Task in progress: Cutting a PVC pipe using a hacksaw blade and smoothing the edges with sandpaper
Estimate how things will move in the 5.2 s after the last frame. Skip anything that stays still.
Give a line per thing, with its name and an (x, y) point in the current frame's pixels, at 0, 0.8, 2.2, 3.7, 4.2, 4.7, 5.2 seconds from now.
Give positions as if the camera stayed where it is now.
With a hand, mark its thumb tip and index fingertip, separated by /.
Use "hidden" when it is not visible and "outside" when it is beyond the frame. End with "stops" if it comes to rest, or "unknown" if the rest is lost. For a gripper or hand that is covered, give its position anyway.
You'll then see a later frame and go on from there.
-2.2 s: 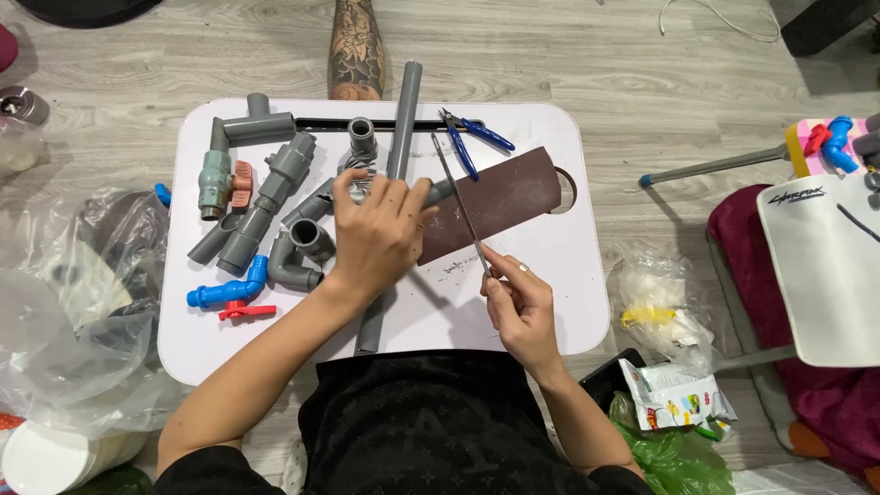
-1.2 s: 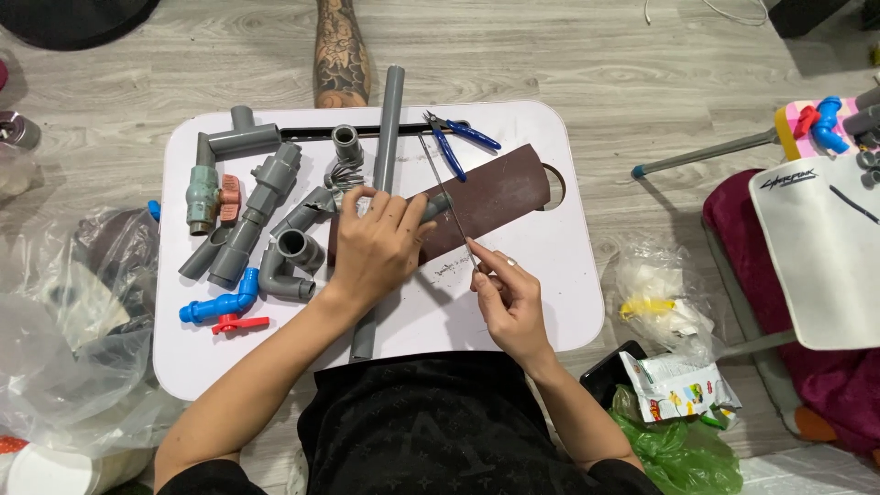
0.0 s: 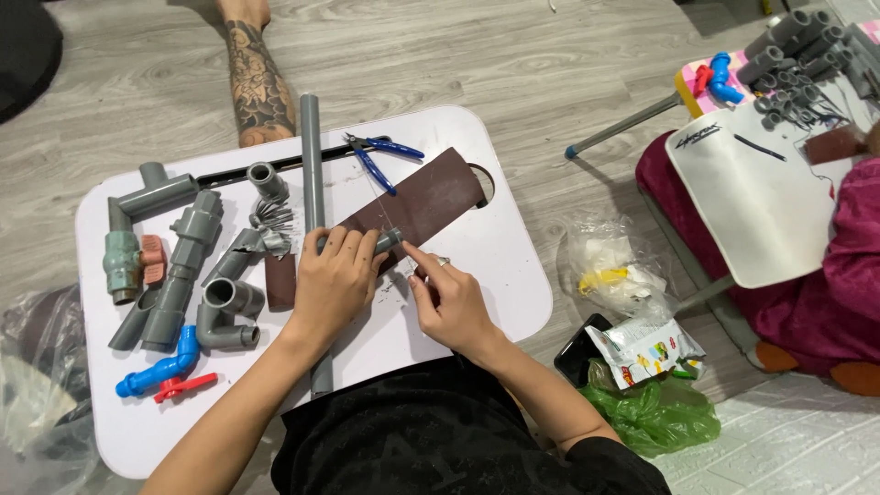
short gray PVC pipe: (377, 246) (378, 248) (378, 249) (355, 255) (348, 244) (339, 229) (329, 231)
long metal blade with black handle: (401, 245) (398, 241) (395, 240) (399, 274) stops
left hand: (385, 249)/(373, 230) (380, 249)/(374, 232) (389, 253)/(377, 238) (361, 254)/(363, 254) (347, 243)/(356, 223) (367, 241)/(357, 219) (354, 228)/(347, 217)
right hand: (414, 276)/(401, 244) (424, 285)/(413, 246) (424, 276)/(408, 248) (521, 284)/(522, 285) (534, 271)/(534, 267) (530, 278)/(529, 278) (549, 283)/(552, 285)

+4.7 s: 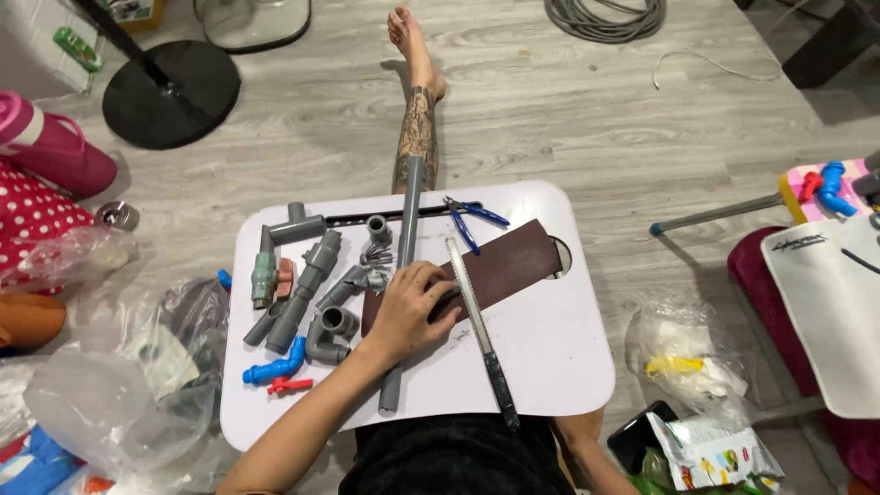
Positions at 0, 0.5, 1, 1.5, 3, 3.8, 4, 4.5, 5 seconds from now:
long metal blade with black handle: (481, 331) (481, 331) (481, 331) (481, 331) (461, 299) stops
left hand: (461, 307)/(454, 287) (452, 295)/(447, 284) (459, 296)/(452, 287) (447, 301)/(439, 284) (436, 300)/(426, 286) (433, 294)/(417, 283) (441, 305)/(428, 291) (442, 311)/(429, 302) (446, 307)/(430, 301)
right hand: (598, 341)/(597, 340) (618, 349)/(620, 350) (610, 292)/(584, 296) (535, 342)/(541, 334) (487, 351)/(475, 329) (488, 346)/(475, 325) stops

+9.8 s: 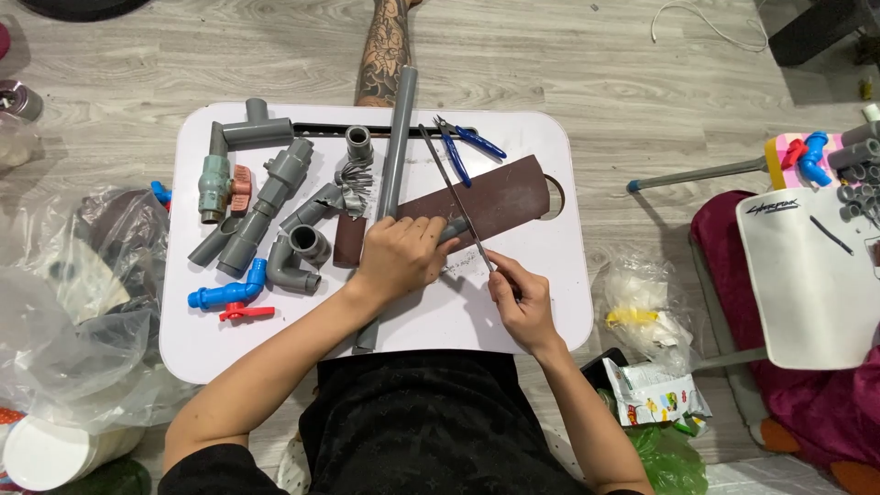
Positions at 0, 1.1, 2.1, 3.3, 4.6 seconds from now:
short gray PVC pipe: (444, 232) (428, 217) (430, 226) stops
long metal blade with black handle: (467, 220) (485, 182) (474, 150) (473, 155) (479, 155)
left hand: (453, 239)/(438, 225) (440, 223)/(422, 208) (442, 228)/(438, 208) (455, 243)/(446, 231) (545, 459)/(539, 446)
right hand: (497, 273)/(481, 254) (503, 232)/(506, 215) (509, 188)/(506, 169) (510, 194)/(507, 173) (518, 198)/(512, 172)

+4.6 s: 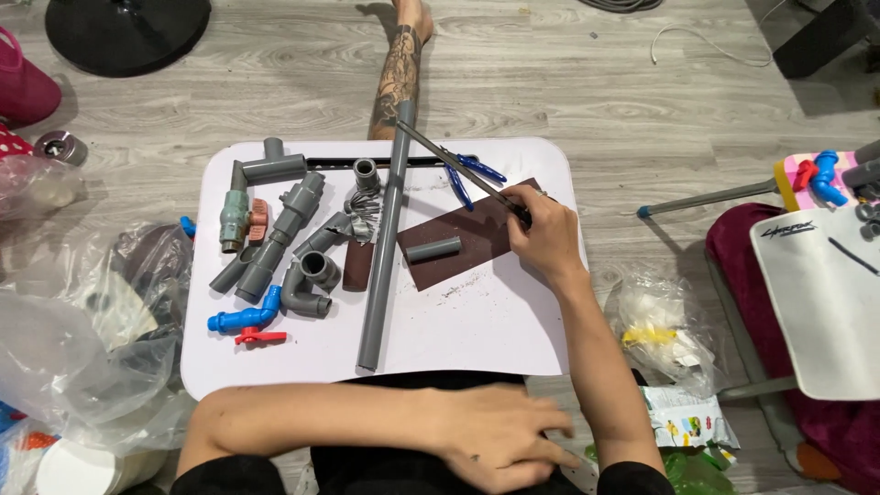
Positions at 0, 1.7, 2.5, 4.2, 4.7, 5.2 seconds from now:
short gray PVC pipe: (433, 249) (433, 249) (433, 249) (433, 249) (434, 244) (428, 232)
long metal blade with black handle: (474, 177) (462, 179) (464, 185) (463, 187) (517, 166) (474, 259)
left hand: (543, 473)/(542, 461) outside (613, 488)/outside unknown
right hand: (514, 216)/(507, 191) (509, 216)/(503, 179) (511, 219)/(504, 176) (508, 217)/(498, 190) (533, 223)/(527, 215) (499, 300)/(496, 299)

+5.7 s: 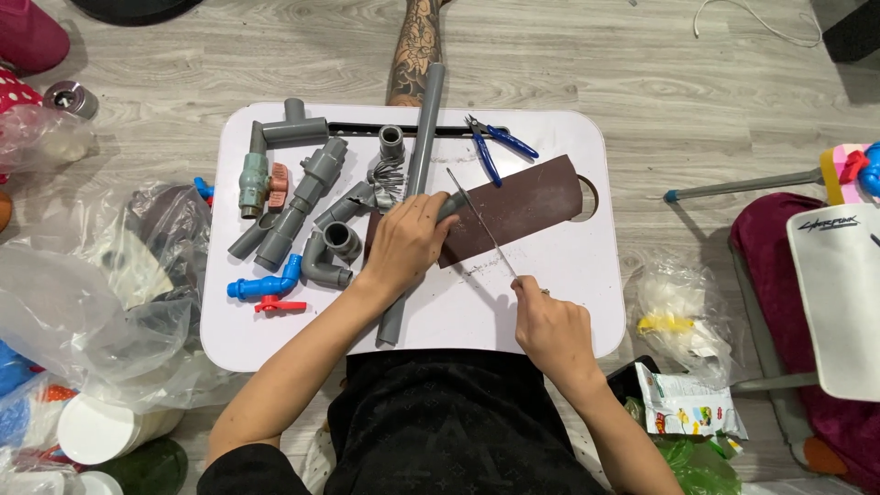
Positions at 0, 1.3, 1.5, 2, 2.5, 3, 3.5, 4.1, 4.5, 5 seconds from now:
short gray PVC pipe: (444, 209) (457, 242) (452, 229) (444, 222) (472, 245) (458, 231) (456, 220) (460, 233) (471, 245) (462, 236)
long metal blade with black handle: (498, 250) (497, 252) (498, 248) (496, 246) (495, 234) (517, 219) (501, 241) (491, 239) stops
left hand: (458, 215)/(446, 194) (466, 241)/(446, 236) (460, 232)/(440, 228) (459, 229)/(436, 224) (478, 252)/(460, 241) (467, 239)/(451, 226) (464, 232)/(450, 212) (465, 242)/(448, 231) (473, 248)/(452, 239) (472, 248)/(448, 241)
right hand: (527, 290)/(520, 288) (524, 296)/(517, 298) (526, 293)/(519, 297) (525, 289)/(517, 293) (521, 282)/(516, 288) (533, 273)/(529, 287) (526, 284)/(519, 289) stops

